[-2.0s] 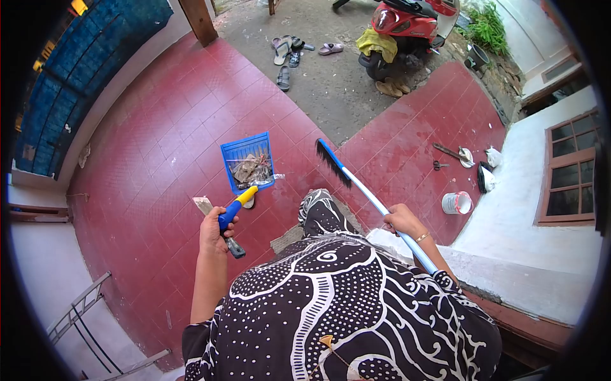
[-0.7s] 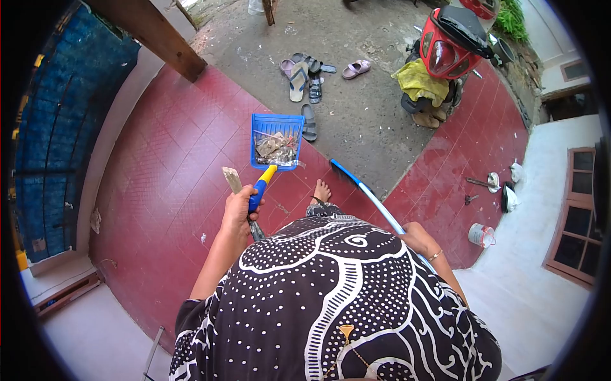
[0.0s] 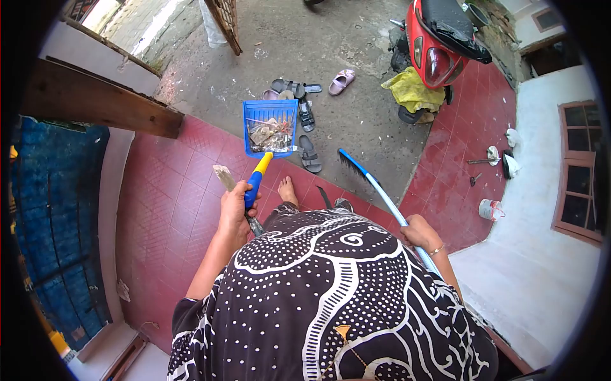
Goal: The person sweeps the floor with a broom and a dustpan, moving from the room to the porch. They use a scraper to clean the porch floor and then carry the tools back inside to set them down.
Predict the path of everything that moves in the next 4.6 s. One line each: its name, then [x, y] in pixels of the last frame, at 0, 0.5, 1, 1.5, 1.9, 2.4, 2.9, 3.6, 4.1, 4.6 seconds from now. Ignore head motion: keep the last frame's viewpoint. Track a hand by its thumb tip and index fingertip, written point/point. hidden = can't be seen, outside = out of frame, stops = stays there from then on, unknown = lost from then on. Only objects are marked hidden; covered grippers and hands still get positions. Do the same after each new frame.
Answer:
blue dustpan with yellow and blue handle: [269, 138] [243, 108] [236, 88] [248, 88] [243, 77] [246, 50] [269, 20] [299, 2] outside outside
blue broom with black bristles: [384, 195] [365, 177] [368, 169] [362, 168] [353, 149] [370, 95] [369, 56] [384, 63] [387, 63] [382, 59]
metal scraper with dark handle: [235, 195] [204, 161] [197, 140] [198, 132] [191, 126] [217, 87] [238, 57] [278, 23] [294, 8] [283, 16]
left hand: [247, 180]/[249, 183] [215, 143]/[217, 146] [208, 119]/[210, 124] [209, 114]/[211, 119] [201, 108]/[202, 114] [220, 70]/[223, 75] [237, 42]/[238, 47] [281, 10]/[283, 15] outside/[301, 2] [290, 6]/[292, 12]
right hand: [406, 228]/[407, 230] [385, 213]/[384, 217] [385, 203]/[386, 207] [374, 206]/[374, 210] [370, 187]/[370, 191] [396, 121]/[396, 126] [394, 69]/[395, 74] [416, 88]/[414, 92] [418, 92]/[418, 96] [410, 82]/[412, 88]

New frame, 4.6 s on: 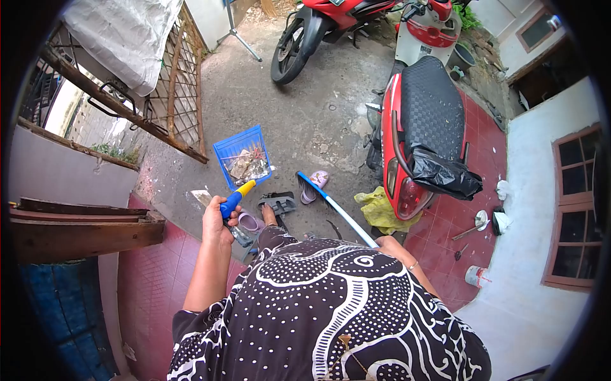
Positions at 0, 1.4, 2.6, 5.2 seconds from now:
blue dustpan with yellow and blue handle: [244, 167] [263, 158] [240, 79] outside
blue broom with black bristles: [346, 215] [353, 227] [321, 151] hidden
metal scraper with dark handle: [218, 213] [229, 203] [210, 81] hidden
left hand: [223, 195]/[229, 198] [237, 185]/[238, 187] [230, 77]/[224, 75] outside
right hand: [374, 248]/[377, 249] [379, 263]/[380, 265] [345, 185]/[346, 188] unknown

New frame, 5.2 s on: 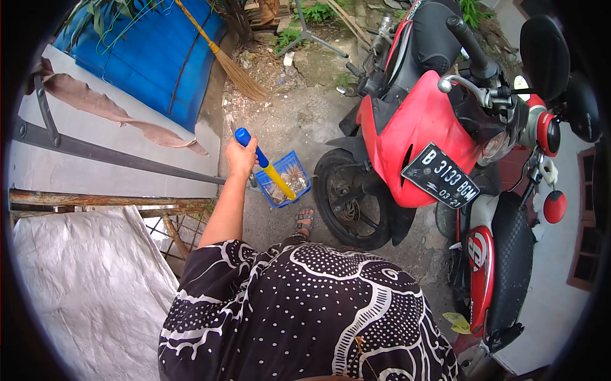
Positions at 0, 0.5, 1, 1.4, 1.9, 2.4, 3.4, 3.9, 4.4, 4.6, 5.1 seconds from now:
blue dustpan with yellow and blue handle: [283, 181] [266, 71] [277, 157] [254, 109] [277, 84] [308, 163] [368, 336] [410, 371] [438, 380] [445, 376] [455, 372]
blue broom with black bristles: hidden hidden [381, 264] [381, 271] [380, 276] [381, 284] [381, 361] outside outside outside [386, 368]
metal scraper with dark handle: hidden hidden [238, 96] [231, 43] [239, 45] [245, 71] [398, 304] [473, 375] outside [499, 380] [514, 361]
lilac clog: [365, 345] [365, 345] [365, 345] [365, 345] [365, 345] [365, 345] [365, 345] [365, 345] [365, 345] [365, 345] [387, 340]
beige flip-flop with blue strap: [375, 357] [375, 357] [375, 357] [375, 357] [375, 357] [375, 357] [375, 357] [375, 357] [375, 357] [379, 360] [402, 351]
black slide sandal: [381, 328] [381, 328] [381, 328] [381, 328] [381, 328] [381, 328] [381, 328] [381, 328] [381, 328] [381, 328] [410, 340]
left hand: [256, 134]/[249, 138] outside/[218, 13] [247, 68]/[241, 74] [249, 49]/[239, 53] [258, 34]/[248, 42] [267, 55]/[258, 67] [411, 299]/[397, 289] [458, 379]/[465, 365] outside/[494, 375] [493, 379]/[498, 371] [506, 363]/[510, 355]

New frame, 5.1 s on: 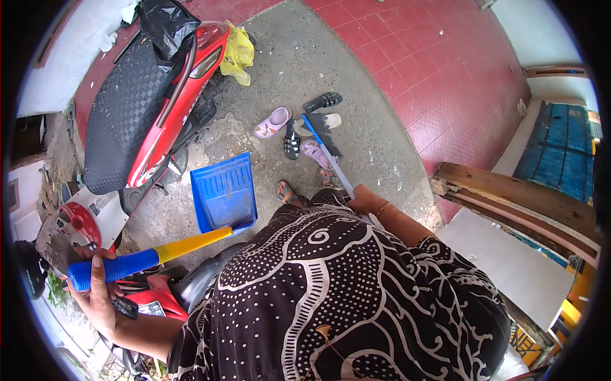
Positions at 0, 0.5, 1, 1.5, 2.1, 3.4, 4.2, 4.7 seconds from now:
blue dustpan with yellow and blue handle: [223, 202] [201, 191] [210, 188] [269, 101] outside outside outside hidden
blue broom with black bristles: [341, 176] [367, 140] [322, 167] [393, 118] [440, 59] outside outside outside
metal scraper with dark handle: [76, 267] [67, 243] [61, 234] [80, 122] outside outside hidden hidden
lilac clog: [273, 123] [273, 123] [256, 126] [250, 114] [250, 114] hidden hidden hidden
lilac clog: [316, 153] [298, 159] [281, 161] [321, 110] hidden hidden hidden hidden
beige flip-flop with blue strap: [320, 123] [295, 132] [279, 143] [280, 137] [280, 137] hidden hidden hidden
black slide sandal: [291, 141] [261, 149] [254, 161] hidden hidden hidden hidden hidden
black slide sandal: [323, 102] [323, 102] [278, 130] [275, 124] [275, 124] hidden hidden hidden
left hand: [91, 254]/[87, 248] [84, 231]/[80, 223] [85, 223]/[82, 216] [119, 108]/[111, 108] outside outside unknown
right hand: [351, 200]/[357, 201] [373, 158]/[375, 157] [332, 187]/[335, 185] [399, 138]/[400, 143] [449, 79]/[452, 84] outside outside outside

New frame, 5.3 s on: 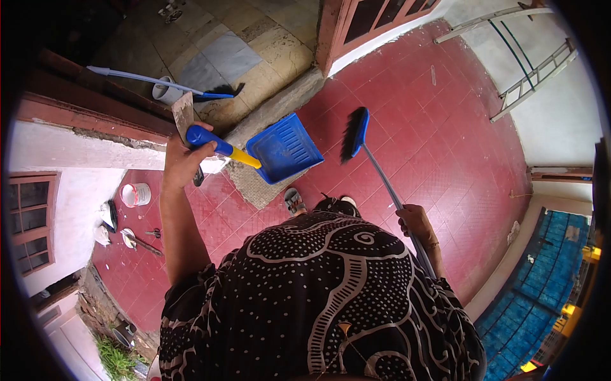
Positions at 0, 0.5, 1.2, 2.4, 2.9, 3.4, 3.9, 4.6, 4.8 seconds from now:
blue dustpan with yellow and blue handle: [281, 150] [279, 92] [256, 53] [183, 23] [197, 18] [187, 17] [158, 8] [150, 2] [153, 2]
blue broom with black bristles: [387, 184] [391, 145] [378, 113] [302, 57] [299, 22] outside outside [146, 12] [135, 38]
metal scraper with dark handle: [188, 131] [194, 64] [163, 51] [125, 29] [110, 39] [94, 48] [90, 54] [122, 25] [130, 24]
left hand: [214, 143]/[210, 128] [223, 66]/[215, 60] [191, 45]/[184, 40] [147, 17]/[143, 19] [129, 32]/[126, 32] [109, 40]/[106, 42] [108, 44]/[105, 47] [138, 14]/[130, 19] [145, 12]/[137, 18]
right hand: [399, 210]/[400, 216] [412, 164]/[412, 168] [400, 124]/[404, 128] [303, 49]/[308, 60] [305, 8]/[309, 16] outside outside [146, 10]/[148, 9] [134, 35]/[136, 34]

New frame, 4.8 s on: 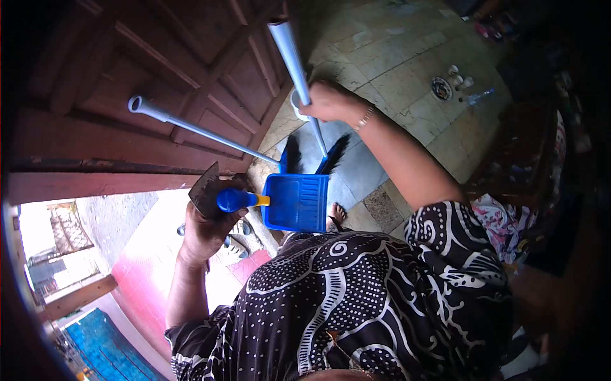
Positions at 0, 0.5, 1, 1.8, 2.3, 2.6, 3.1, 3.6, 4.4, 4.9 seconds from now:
blue dustpan with yellow and blue handle: [292, 202] [272, 199] [279, 172] [349, 127] [383, 123] [409, 115] [429, 123] [440, 92] [426, 11] outside
blue broom with black bristles: [307, 103] [254, 118] [239, 120] [239, 120] [239, 120] [254, 130] [305, 108] [368, 38] outside outside
metal scraper with dark handle: [206, 192] [202, 205] [249, 163] [197, 149] [199, 138] [205, 133] [267, 83] [363, 38] outside outside
blue floor squeegee with pale looped handle: [212, 136] [212, 136] [212, 136] [212, 136] [211, 138] [236, 138] [290, 110] [361, 31] outside outside
left hand: [245, 206]/[239, 186] [235, 212]/[226, 195] [264, 178]/[259, 158] [225, 133]/[199, 144] [219, 101]/[198, 145] [211, 114]/[206, 132] [290, 88]/[283, 91] [365, 8]/[356, 14] outside outside
right hand: [303, 107]/[311, 106] [236, 110]/[241, 100] [265, 191]/[257, 165] [335, 143]/[338, 132] [384, 123]/[384, 114] [403, 122]/[404, 113] [424, 121]/[426, 113] [441, 97]/[442, 90] [430, 13]/[429, 7] outside

